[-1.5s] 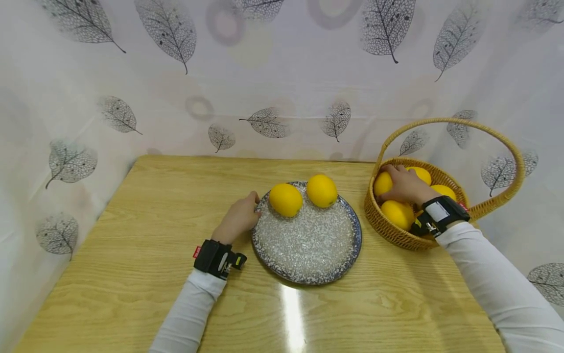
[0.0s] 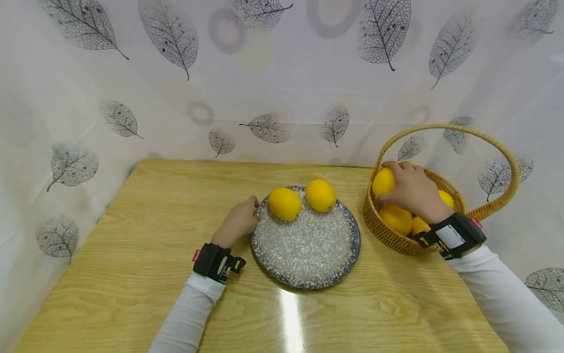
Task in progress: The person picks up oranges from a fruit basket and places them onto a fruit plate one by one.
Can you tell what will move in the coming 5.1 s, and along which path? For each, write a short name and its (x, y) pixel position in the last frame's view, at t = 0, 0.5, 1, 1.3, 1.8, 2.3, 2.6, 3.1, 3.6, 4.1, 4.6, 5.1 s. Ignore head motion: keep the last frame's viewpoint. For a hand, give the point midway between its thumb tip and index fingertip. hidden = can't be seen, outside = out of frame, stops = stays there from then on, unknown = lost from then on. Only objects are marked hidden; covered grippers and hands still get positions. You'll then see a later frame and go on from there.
yellow-orange citrus fruit: (385, 182) (377, 184) (366, 187) (358, 193) (348, 197) (344, 200) (339, 203) (332, 210) (317, 215) (297, 224) (293, 226) (290, 233)
right hand: (380, 181) (370, 181) (360, 185) (352, 191) (342, 195) (338, 199) (334, 201) (326, 208) (312, 216) (294, 225) (289, 228) (284, 234)

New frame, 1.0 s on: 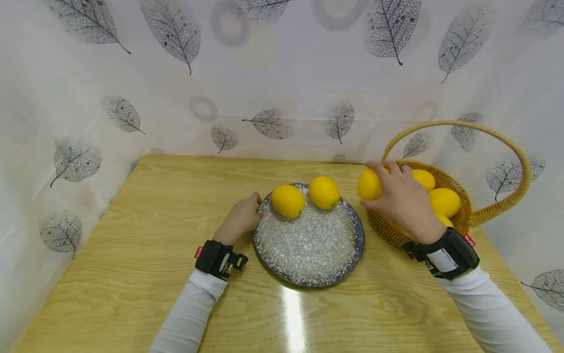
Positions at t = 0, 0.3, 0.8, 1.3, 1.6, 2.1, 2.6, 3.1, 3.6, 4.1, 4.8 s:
yellow-orange citrus fruit: (371, 185) (362, 191) (353, 195) (348, 198) (343, 201) (336, 208) (320, 214) (300, 222) (296, 224) (293, 231) (292, 233)
right hand: (365, 183) (357, 189) (347, 193) (343, 197) (338, 200) (330, 207) (315, 214) (297, 223) (293, 226) (286, 232) (284, 236)

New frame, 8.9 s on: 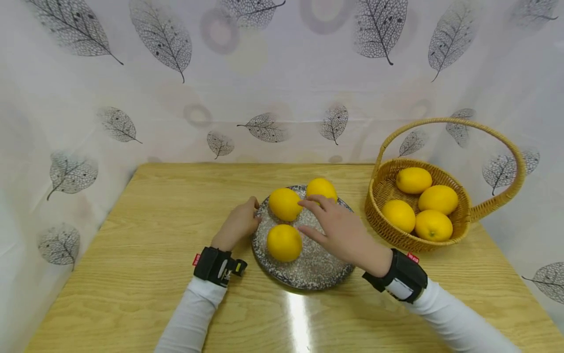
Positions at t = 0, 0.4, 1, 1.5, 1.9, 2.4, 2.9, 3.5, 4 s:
right hand: (299, 216) (329, 196) (358, 183) (365, 177) (374, 178) (383, 175) (379, 182) (378, 194) (377, 206)

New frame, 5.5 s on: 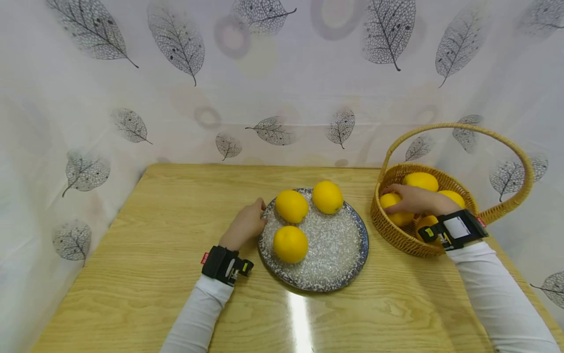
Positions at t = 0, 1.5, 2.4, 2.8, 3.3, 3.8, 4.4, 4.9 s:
yellow-orange citrus fruit: (291, 244) (291, 244) (291, 244) (291, 244) (291, 244) (291, 244) (287, 245) (278, 249)
yellow-orange citrus fruit: (397, 209) (399, 208) (388, 205) (375, 213) (352, 226) (332, 243) (322, 252) (325, 251)
right hand: (383, 202) (385, 206) (377, 204) (364, 213) (342, 230) (322, 248) (312, 259) (314, 258)

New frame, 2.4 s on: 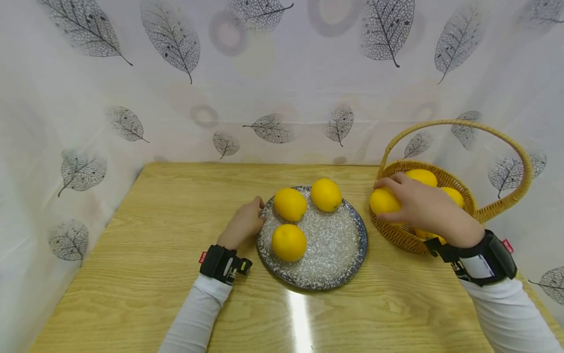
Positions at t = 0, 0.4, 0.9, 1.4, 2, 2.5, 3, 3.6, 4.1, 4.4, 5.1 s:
yellow-orange citrus fruit: (289, 242) (289, 242) (289, 242) (289, 242) (286, 244) (276, 248) stops
yellow-orange citrus fruit: (387, 204) (373, 212) (350, 225) (330, 242) (320, 250) stops
right hand: (375, 202) (362, 212) (340, 229) (320, 247) (310, 258) (312, 257) stops

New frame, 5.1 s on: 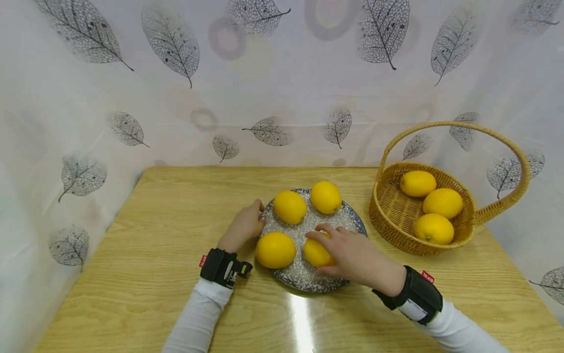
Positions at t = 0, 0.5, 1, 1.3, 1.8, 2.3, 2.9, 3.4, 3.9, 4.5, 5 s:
right hand: (311, 255) (311, 254) (311, 250) (314, 244) (325, 236) (342, 215) (362, 194) (391, 177) (404, 172) (411, 173) (411, 176)

